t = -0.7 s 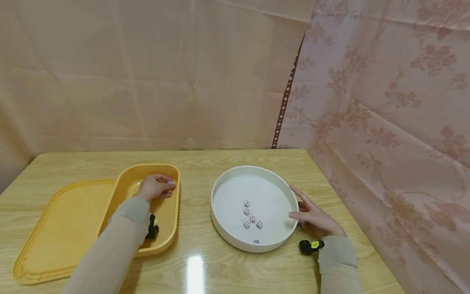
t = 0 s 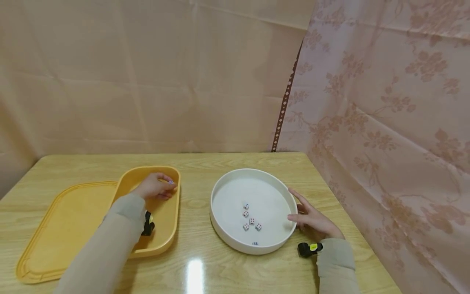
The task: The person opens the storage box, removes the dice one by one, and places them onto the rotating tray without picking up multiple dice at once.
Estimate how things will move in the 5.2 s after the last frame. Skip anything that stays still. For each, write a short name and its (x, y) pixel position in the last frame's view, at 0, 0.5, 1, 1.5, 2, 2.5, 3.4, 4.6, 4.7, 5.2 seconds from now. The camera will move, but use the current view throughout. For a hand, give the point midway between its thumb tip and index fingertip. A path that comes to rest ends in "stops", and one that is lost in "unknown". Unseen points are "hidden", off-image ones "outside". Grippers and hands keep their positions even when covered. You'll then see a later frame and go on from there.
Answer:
small white die: (170, 181) (167, 172) (176, 167) (195, 165) (208, 165) (220, 165) (230, 164) (249, 171) (252, 173) (259, 177)
left hand: (175, 185) (172, 176) (182, 170) (199, 168) (212, 167) (223, 167) (233, 165) (253, 173) (256, 175) (263, 180)

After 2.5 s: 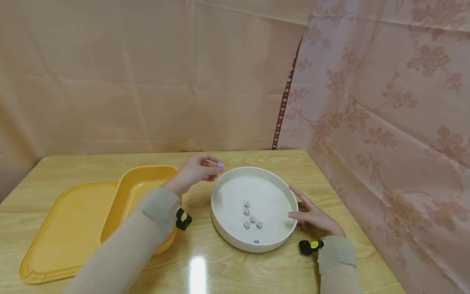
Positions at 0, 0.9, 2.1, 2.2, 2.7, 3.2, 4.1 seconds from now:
small white die: (220, 164) (231, 163) (250, 170) (253, 171) (260, 176) (263, 180) hidden
left hand: (223, 166) (233, 164) (253, 172) (256, 174) (264, 179) (266, 183) unknown

